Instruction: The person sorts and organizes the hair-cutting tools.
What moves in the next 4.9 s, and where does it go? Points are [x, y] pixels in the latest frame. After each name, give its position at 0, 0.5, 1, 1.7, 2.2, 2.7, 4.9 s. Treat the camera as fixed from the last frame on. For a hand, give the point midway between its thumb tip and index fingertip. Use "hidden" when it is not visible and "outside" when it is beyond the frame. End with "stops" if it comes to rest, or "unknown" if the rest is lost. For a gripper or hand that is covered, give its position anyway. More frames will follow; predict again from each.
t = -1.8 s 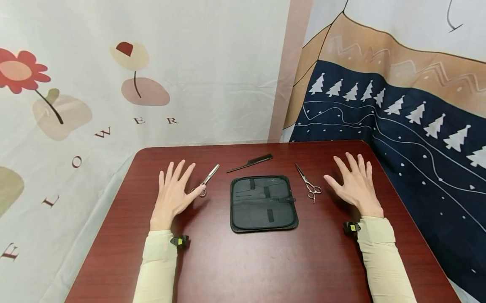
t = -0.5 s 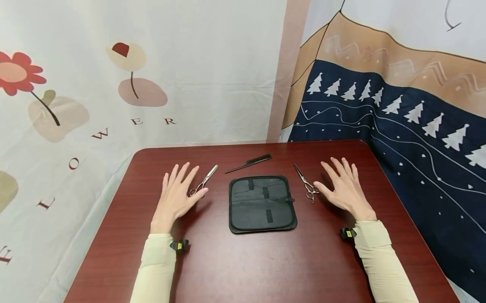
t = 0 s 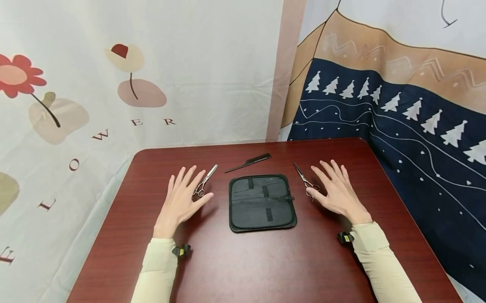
left hand: [200, 183] [199, 190] [197, 196] [195, 195] [195, 191] [194, 187] [193, 198]
right hand: [305, 179] [295, 191] [284, 205] [279, 213] [279, 214] unknown

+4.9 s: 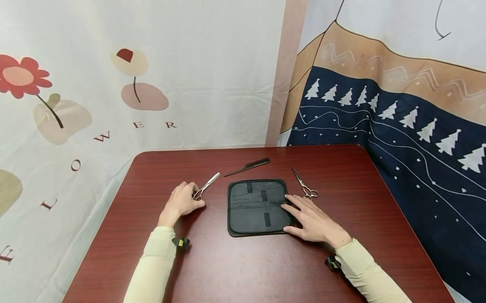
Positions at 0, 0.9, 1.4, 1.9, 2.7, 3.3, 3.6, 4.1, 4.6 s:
silver thinning shears: [207, 185] [207, 189] [207, 190] [208, 188] [225, 184] [244, 189] [251, 191] [255, 193] [255, 194]
left hand: [192, 200] [191, 206] [191, 207] [191, 203] [205, 201] [221, 204] [227, 206] [231, 207] [231, 207]

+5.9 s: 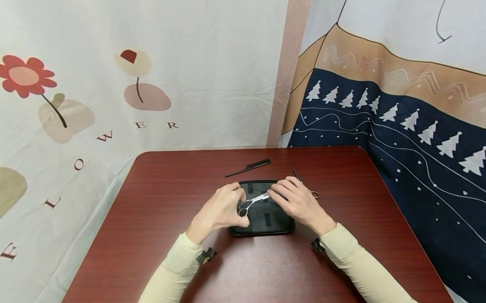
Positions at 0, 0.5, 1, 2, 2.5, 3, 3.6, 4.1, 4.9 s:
left hand: [235, 213] [237, 214] [238, 214] [248, 199] [245, 195] [243, 195] [242, 194] [242, 194] [246, 200]
right hand: [267, 192] [267, 194] [267, 194] [272, 190] [273, 193] [271, 200] [271, 205] [271, 206] [270, 209]

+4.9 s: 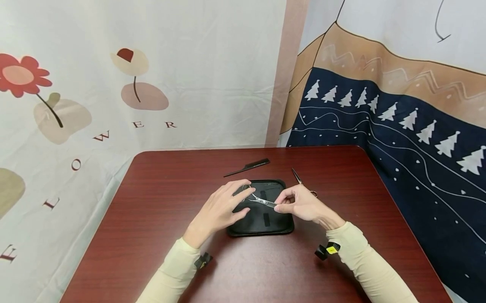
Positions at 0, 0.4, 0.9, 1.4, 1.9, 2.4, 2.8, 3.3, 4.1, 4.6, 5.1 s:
silver thinning shears: [262, 201] [261, 205] [260, 206] [259, 205] [258, 206] [253, 204] [246, 202] [238, 200] [230, 196] [227, 193] [226, 192]
left hand: [244, 200] [243, 202] [242, 203] [241, 204] [240, 205] [233, 204] [227, 202] [218, 203] [212, 200] [209, 198] [209, 197]
right hand: [269, 209] [268, 211] [267, 213] [266, 212] [263, 207] [264, 203] [269, 204] [276, 208] [280, 217] [280, 219] [279, 221]

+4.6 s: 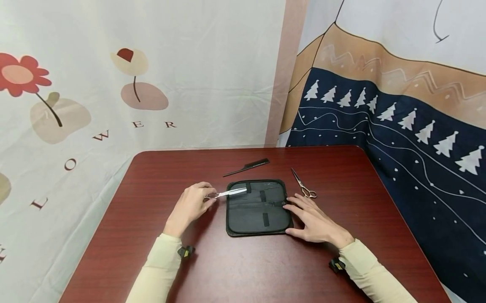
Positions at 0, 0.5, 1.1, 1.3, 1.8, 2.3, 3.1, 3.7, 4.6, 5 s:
silver thinning shears: [226, 193] [226, 192] [227, 191] [228, 191] [232, 191] [239, 189] [248, 187] [253, 186] stops
left hand: [209, 198] [208, 196] [210, 195] [211, 194] [217, 193] [224, 191] [234, 189] [239, 189] [241, 188] [243, 188]

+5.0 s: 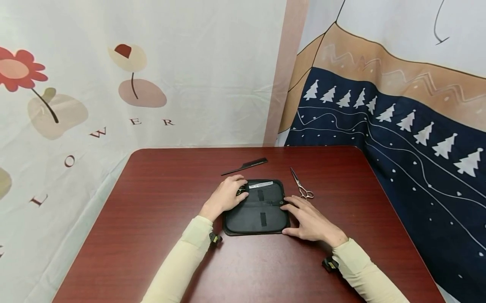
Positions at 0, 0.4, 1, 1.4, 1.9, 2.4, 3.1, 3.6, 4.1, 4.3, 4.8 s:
left hand: [241, 188] [238, 189] [230, 207] [226, 215] [224, 218] stops

